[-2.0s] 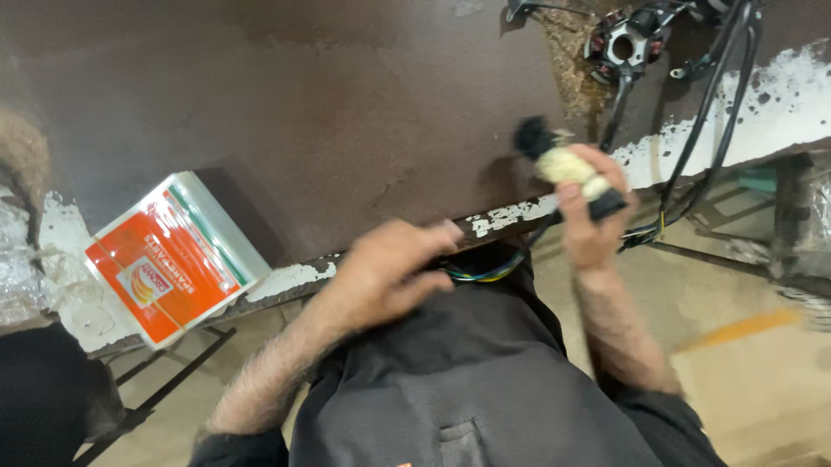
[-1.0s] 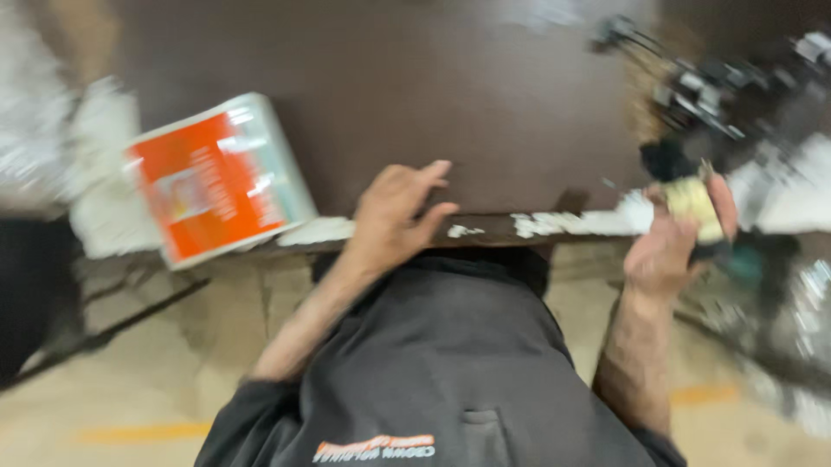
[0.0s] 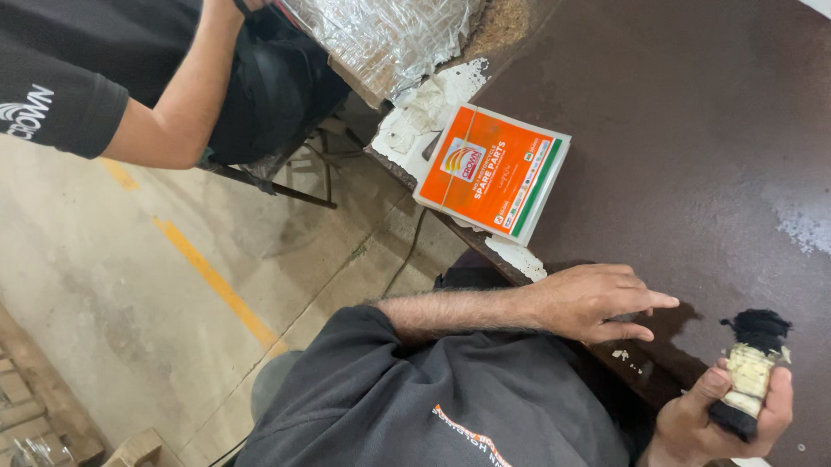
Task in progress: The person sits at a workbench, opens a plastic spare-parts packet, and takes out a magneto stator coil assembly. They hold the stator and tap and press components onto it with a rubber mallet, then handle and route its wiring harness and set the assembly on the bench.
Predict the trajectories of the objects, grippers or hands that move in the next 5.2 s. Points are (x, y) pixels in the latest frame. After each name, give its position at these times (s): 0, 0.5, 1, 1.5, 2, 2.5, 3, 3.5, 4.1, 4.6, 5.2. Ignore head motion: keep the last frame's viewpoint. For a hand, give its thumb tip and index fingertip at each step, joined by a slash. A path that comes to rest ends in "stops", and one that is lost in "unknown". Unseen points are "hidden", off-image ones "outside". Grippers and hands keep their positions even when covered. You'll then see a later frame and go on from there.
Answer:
black cloth dauber with cream tape wrap: (749, 372) (750, 374) (752, 377) (742, 382) (741, 385) outside (778, 389) outside outside outside (821, 375)
stator coil with black wiring harness: hidden hidden hidden hidden (659, 110) (734, 366) (726, 355) (752, 353) (778, 359) (768, 346) (771, 337)
left hand: (646, 341)/(679, 301) (647, 343)/(681, 303) (646, 343)/(678, 303) (642, 185)/(676, 161) (658, 146)/(667, 113) (696, 399)/(779, 337) (693, 384)/(767, 323) (756, 383)/(804, 313) (726, 379)/outside (782, 300)/(810, 296) (729, 362)/outside
right hand: (717, 380)/(770, 374) (725, 375)/(778, 374) (726, 379)/(778, 379) (713, 385)/(764, 386) (711, 386)/(768, 386) (816, 457)/outside (768, 386)/(788, 374) outside outside outside (822, 380)/outside

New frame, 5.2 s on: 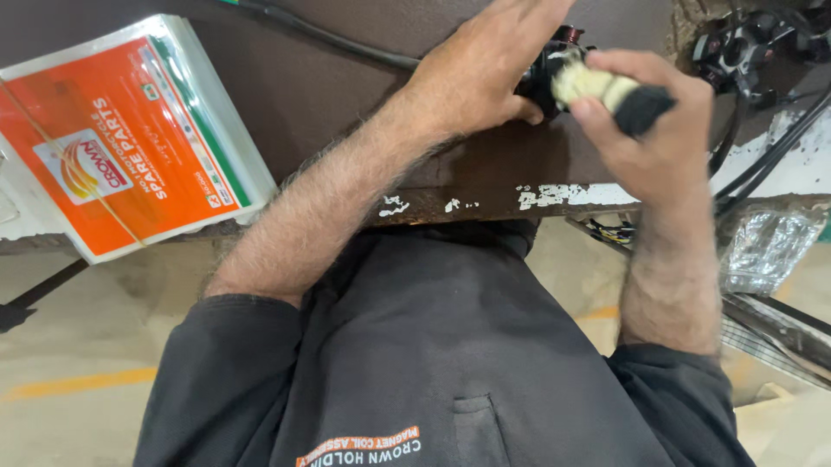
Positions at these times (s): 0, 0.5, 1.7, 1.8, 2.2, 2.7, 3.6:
black cloth dauber with cream tape wrap: (601, 91) (606, 90) (633, 42) (629, 71) (600, 76) (675, 168) (751, 235)
stator coil with black wiring harness: (552, 71) (548, 64) (549, 64) (551, 65) (555, 67) (615, 89) (794, 73)
left hand: (537, 117)/outside (544, 106)/outside (538, 104)/outside (535, 102)/outside (529, 107)/outside (542, 130)/outside (734, 111)/(736, 36)
right hand: (603, 96)/(617, 62) (596, 79)/(603, 56) (615, 57)/(617, 39) (615, 64)/(610, 52) (599, 59)/(608, 51) (673, 184)/(686, 154) (763, 270)/(764, 237)

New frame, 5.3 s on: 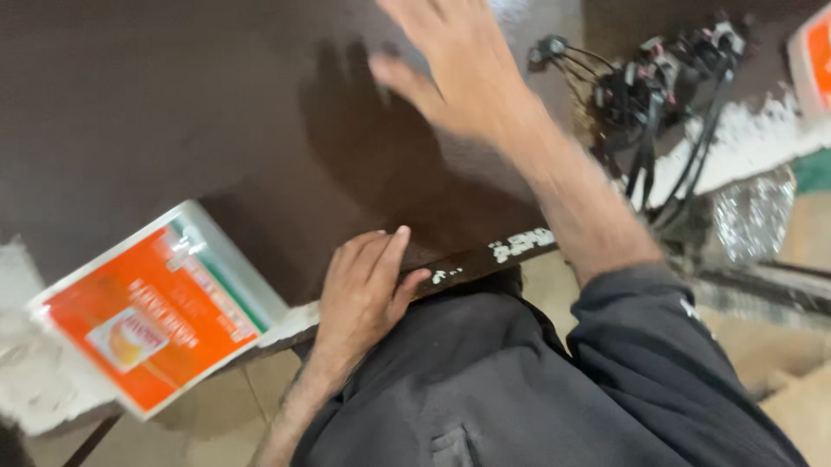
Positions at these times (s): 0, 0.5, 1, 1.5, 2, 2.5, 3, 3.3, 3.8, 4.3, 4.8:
stator coil with black wiring harness: (623, 97) (630, 97) (531, 215) (494, 309) (513, 322) (498, 300) (462, 288) (449, 279) (434, 308) (428, 306) (473, 301)
left hand: (424, 275)/(405, 228) (435, 281)/(420, 232) (480, 246)/(496, 188) (427, 309)/(471, 254) (446, 303)/(502, 280) (447, 275)/(479, 236) (429, 285)/(431, 221) (423, 290)/(412, 221) (410, 288)/(400, 237) (355, 269)/(382, 223) (473, 269)/(471, 214)
right hand: (388, 70)/(385, 0) (655, 115)/(684, 63) (616, 226)/(613, 169) (551, 179)/(500, 146) (507, 210)/(467, 202) (600, 213)/(618, 219) (482, 273)/(494, 277) (457, 271)/(460, 266) (522, 317)/(530, 316) (456, 357)/(445, 245) (480, 269)/(464, 258)

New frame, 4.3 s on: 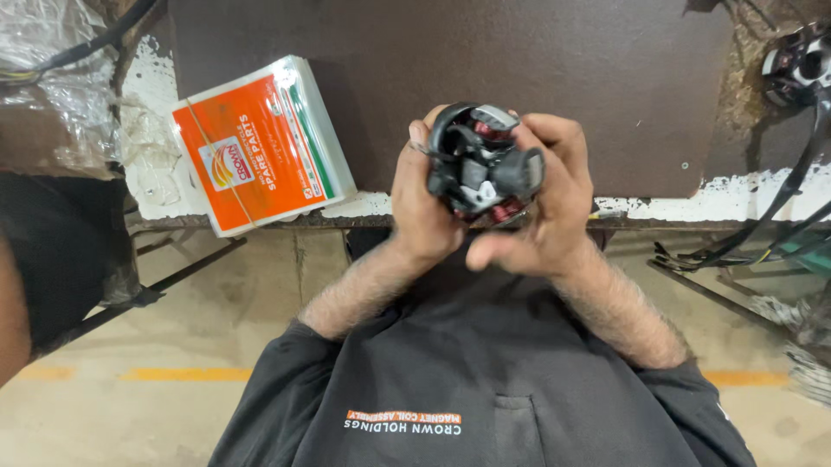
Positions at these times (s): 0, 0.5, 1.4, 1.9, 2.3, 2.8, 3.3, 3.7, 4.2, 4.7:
stator coil with black wiring harness: (483, 166) (532, 187) (545, 89) (582, 80) (594, 78) (591, 123) (578, 127) (572, 118) (545, 143) (521, 99)
banded stack of orange spare-parts packets: (260, 147) (260, 147) (260, 147) (260, 147) (260, 147) (367, 121) (428, 118) stops
single orange plastic spare-parts packet: hidden hidden hidden hidden hidden hidden (404, 113) (400, 112) (403, 108) (428, 115)
left hand: (422, 145)/(463, 118) (542, 190)/(563, 87) (532, 71)/outside (575, 47)/outside (461, 140)/(422, 58) (320, 129)/(260, 74) (473, 165)/(464, 130) (382, 138)/(386, 114) (414, 117)/(425, 134) (470, 129)/(455, 139)
right hand: (495, 248)/(521, 139) (550, 197)/(538, 174) (555, 150)/(657, 47) (605, 108)/(698, 3) (641, 60)/(648, 23) (607, 121)/(632, 91) (596, 121)/(617, 87) (587, 112)/(605, 82) (562, 135)/(579, 101) (531, 89)/(549, 33)

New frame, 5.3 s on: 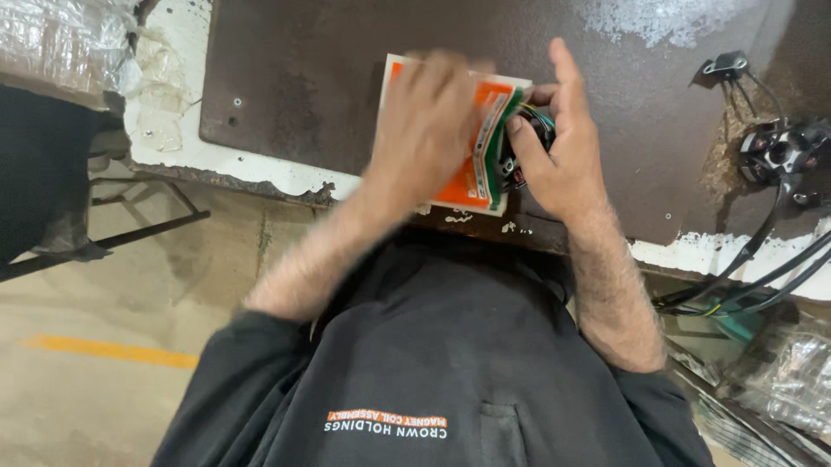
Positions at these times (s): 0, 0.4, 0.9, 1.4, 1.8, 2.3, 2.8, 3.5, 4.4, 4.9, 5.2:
stator coil with black wiring harness: (527, 145) (523, 131) (549, 118) (598, 204) (540, 209) hidden hidden hidden hidden hidden hidden
stator coil with black wiring harness: (779, 154) (779, 154) (779, 154) (779, 154) (779, 154) (779, 154) (752, 162) (714, 172) (581, 258) (569, 221) (561, 183)
single orange plastic spare-parts packet: (457, 136) (458, 133) (475, 119) (531, 200) (527, 214) (603, 185) hidden hidden hidden hidden hidden
left hand: (477, 113)/(483, 80) (516, 98)/(511, 93) (507, 264)/(512, 222) (531, 174)/(544, 137) (495, 172)/(499, 171) (459, 139)/(456, 119) (398, 191)/(403, 163) (599, 207)/(610, 194) (535, 247)/(581, 213) (526, 204)/(561, 181) (518, 197)/(540, 149)
right hand: (518, 122)/(563, 49) (502, 124)/(588, 23) (517, 128)/(579, 71) (573, 220)/(626, 167) (550, 223)/(532, 195) (690, 147)/(700, 133) unknown

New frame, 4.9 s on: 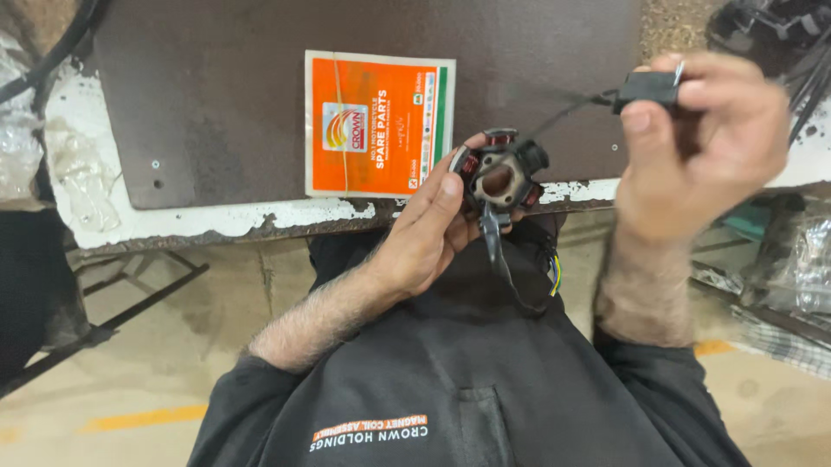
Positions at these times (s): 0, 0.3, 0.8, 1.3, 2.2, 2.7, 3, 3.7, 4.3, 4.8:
stator coil with black wiring harness: (497, 178) (471, 144) (440, 142) (402, 99) (443, 131) (484, 162) (456, 155) (492, 99) (506, 78) (550, 122)
left hand: (451, 175)/(488, 140) (437, 170)/(453, 115) (411, 180)/(414, 108) (379, 124)/(376, 71) (356, 150)/(377, 81) (489, 173)/(476, 58) (491, 158)/(454, 66) (480, 67)/outside (486, 93)/(416, 4) (450, 206)/(443, 143)
right hand: (622, 114)/(670, 102) (497, 170)/(528, 173) (467, 182)/(462, 166) (444, 263)/(452, 173) (473, 155)/(483, 115) (470, 178)/(481, 125) (490, 127)/(490, 26) (500, 155)/(583, 34) (556, 127)/(589, 42) (589, 93)/(584, 73)

